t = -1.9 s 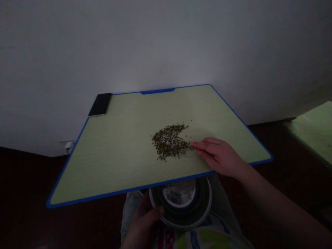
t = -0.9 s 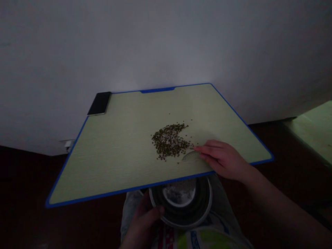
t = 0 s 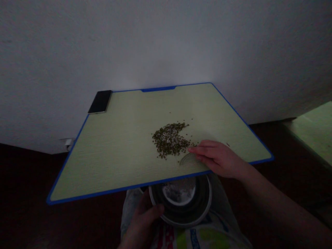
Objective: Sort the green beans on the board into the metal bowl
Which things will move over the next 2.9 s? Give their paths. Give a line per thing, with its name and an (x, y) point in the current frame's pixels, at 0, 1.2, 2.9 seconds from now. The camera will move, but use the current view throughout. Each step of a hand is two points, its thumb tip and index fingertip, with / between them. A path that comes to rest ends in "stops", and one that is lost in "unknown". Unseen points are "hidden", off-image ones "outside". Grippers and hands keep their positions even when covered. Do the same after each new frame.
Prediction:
clear plastic protractor: (190, 158) (186, 176) (211, 147)
metal bowl with white grains: (180, 196) (180, 196) (212, 184)
left hand: (164, 206)/(162, 181) (165, 207)/(162, 180) (199, 182)/(198, 176)
right hand: (198, 156)/(186, 151) (194, 175)/(180, 171) (221, 148)/(213, 141)

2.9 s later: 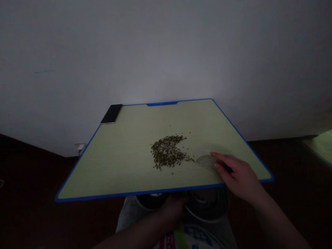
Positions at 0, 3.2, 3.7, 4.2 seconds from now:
clear plastic protractor: (207, 162) (200, 161) (200, 159) (197, 155)
metal bowl with green beans: (153, 199) hidden hidden (170, 213)
right hand: (216, 164)/(209, 155) (209, 164)/(204, 155) (208, 162)/(202, 154) (203, 158)/(197, 150)

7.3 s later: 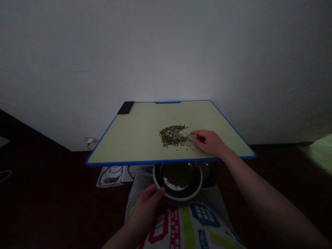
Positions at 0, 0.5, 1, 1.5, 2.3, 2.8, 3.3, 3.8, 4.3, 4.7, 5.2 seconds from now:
clear plastic protractor: (190, 138) (189, 138) (190, 138) (189, 140) (188, 141) (185, 146) (179, 153) (186, 136) (188, 134) (189, 140) (186, 147)
right hand: (195, 140)/(190, 134) (193, 140)/(188, 134) (193, 141)/(187, 135) (194, 141)/(188, 135) (195, 143)/(190, 136) (189, 146)/(185, 140) (185, 152)/(179, 146) (190, 136)/(186, 130) (194, 136)/(190, 131) (195, 140)/(189, 136) (192, 147)/(186, 144)

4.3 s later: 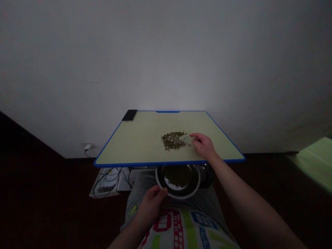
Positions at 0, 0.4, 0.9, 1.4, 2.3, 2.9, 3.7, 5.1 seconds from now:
clear plastic protractor: (187, 140) (188, 144) (185, 150) (187, 145) (186, 145) (184, 148) (181, 158) (175, 147)
right hand: (193, 141)/(189, 136) (193, 144)/(188, 141) (191, 151)/(185, 148) (192, 147)/(187, 143) (191, 147)/(186, 144) (190, 148)/(185, 145) (185, 158)/(178, 154) (180, 148)/(174, 143)

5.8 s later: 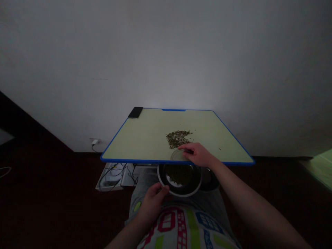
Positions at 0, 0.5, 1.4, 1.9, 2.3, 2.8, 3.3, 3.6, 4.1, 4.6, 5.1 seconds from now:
clear plastic protractor: (178, 155) (193, 151) (192, 147) (194, 147) (191, 147) (189, 147) (187, 147) (187, 148) (182, 149) (180, 156) (179, 150)
right hand: (184, 154)/(177, 149) (198, 152)/(194, 146) (196, 149)/(192, 143) (199, 148)/(196, 142) (196, 149)/(193, 143) (194, 147)/(190, 141) (193, 147)/(188, 142) (193, 148)/(188, 143) (187, 148)/(181, 143) (185, 155)/(178, 151) (183, 150)/(179, 144)

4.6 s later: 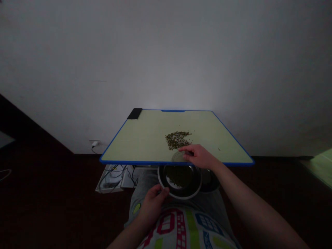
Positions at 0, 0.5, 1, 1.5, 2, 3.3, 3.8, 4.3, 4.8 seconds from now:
clear plastic protractor: (179, 157) (178, 151) (182, 148) (186, 148) (187, 147) (183, 150) stops
right hand: (184, 156)/(177, 152) (182, 151)/(179, 145) (187, 149)/(183, 142) (191, 149)/(187, 144) (192, 148)/(189, 143) (190, 151)/(186, 145) (190, 151)/(186, 145) (189, 151)/(184, 145) (189, 148)/(186, 143)

